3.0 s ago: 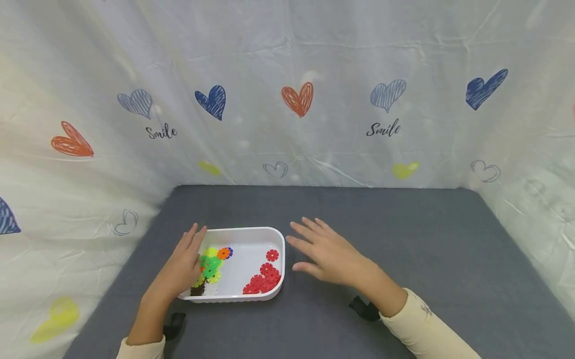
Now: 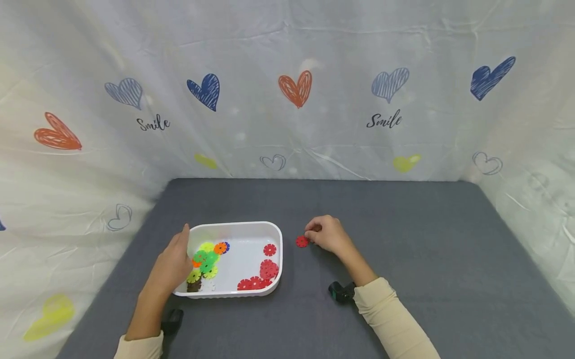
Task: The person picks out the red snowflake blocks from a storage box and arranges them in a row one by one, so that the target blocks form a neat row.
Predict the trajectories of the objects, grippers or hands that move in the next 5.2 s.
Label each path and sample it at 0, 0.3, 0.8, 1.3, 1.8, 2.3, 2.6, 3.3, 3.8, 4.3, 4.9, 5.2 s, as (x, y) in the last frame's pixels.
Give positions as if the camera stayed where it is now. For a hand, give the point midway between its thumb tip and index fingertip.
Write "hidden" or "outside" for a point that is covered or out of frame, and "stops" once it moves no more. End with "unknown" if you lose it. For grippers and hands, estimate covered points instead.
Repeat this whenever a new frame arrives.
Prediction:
red snowflake block: (270, 250) (270, 250) hidden hidden hidden (257, 245) (280, 230) (316, 239) (314, 241) stops
right hand: (304, 234) (293, 226) (253, 265) (257, 262) (257, 259) (255, 241) (280, 227) (317, 236) (316, 237) (313, 240) (305, 240) (270, 240)

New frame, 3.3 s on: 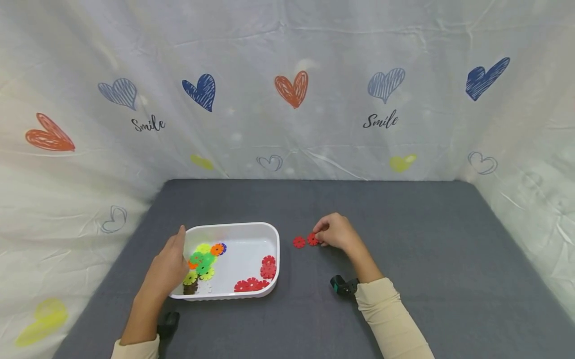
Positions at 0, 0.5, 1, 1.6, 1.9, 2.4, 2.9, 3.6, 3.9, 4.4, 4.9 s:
red snowflake block: hidden hidden hidden hidden hidden hidden hidden (258, 272) (257, 269) (276, 245) (310, 236)
right hand: (314, 236) (313, 238) (311, 241) (302, 241) (267, 241) (253, 273) (255, 266) (256, 272) (253, 267) (275, 242) (309, 234)

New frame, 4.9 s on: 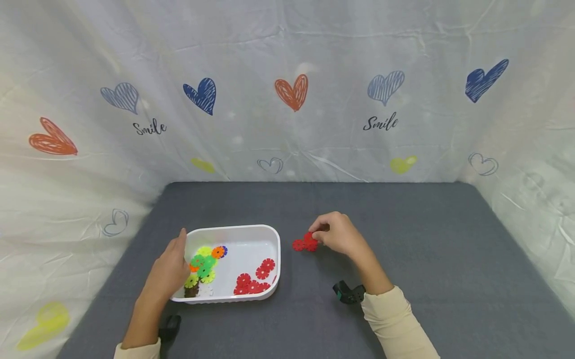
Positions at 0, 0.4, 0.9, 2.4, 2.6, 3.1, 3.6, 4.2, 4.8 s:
red snowflake block: (311, 238) (327, 243) (325, 246) stops
red snowflake block: hidden hidden hidden hidden hidden (255, 263) (274, 253) (297, 241) (332, 242)
right hand: (310, 236) (327, 238) (325, 240) (253, 284) (255, 278) (254, 267) (262, 250) (295, 237) (332, 237)

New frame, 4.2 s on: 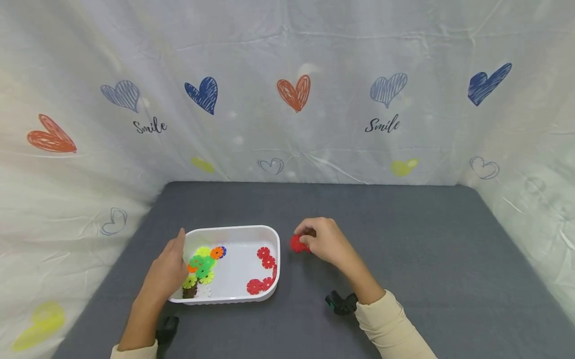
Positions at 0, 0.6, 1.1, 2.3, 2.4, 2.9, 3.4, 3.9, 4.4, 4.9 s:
red snowflake block: (297, 242) (333, 244) (338, 247) stops
red snowflake block: (263, 253) (263, 253) (263, 253) (263, 253) (263, 253) hidden hidden hidden (251, 264) (265, 247)
right hand: (296, 239) (333, 239) (335, 248) (297, 229) (280, 232) (252, 264) (251, 265) (251, 268) (251, 270) (263, 253)

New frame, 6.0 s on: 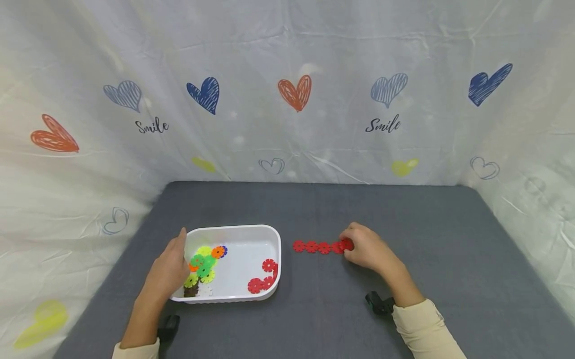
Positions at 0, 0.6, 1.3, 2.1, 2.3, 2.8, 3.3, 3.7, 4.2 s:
red snowflake block: (269, 265) (269, 265) (269, 265) hidden hidden hidden (259, 255) (269, 248) (295, 243)
right hand: (343, 247) (350, 247) (281, 244) (259, 273) (260, 269) (260, 268) (255, 257) (267, 246) (294, 241)

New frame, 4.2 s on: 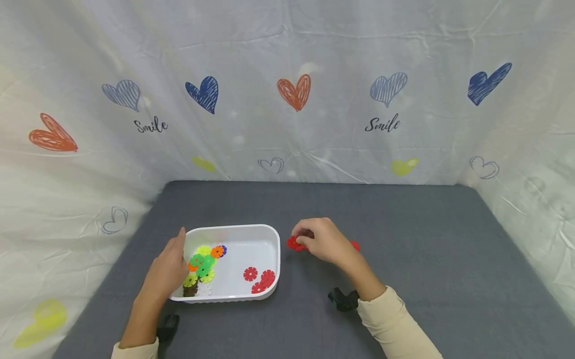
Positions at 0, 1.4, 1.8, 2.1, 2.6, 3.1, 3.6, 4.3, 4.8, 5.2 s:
red snowflake block: (295, 242) (367, 245) stops
right hand: (293, 241) (363, 248) (360, 249) (358, 248) (357, 248) (317, 239) (246, 282) (259, 282) (257, 274) (256, 271)

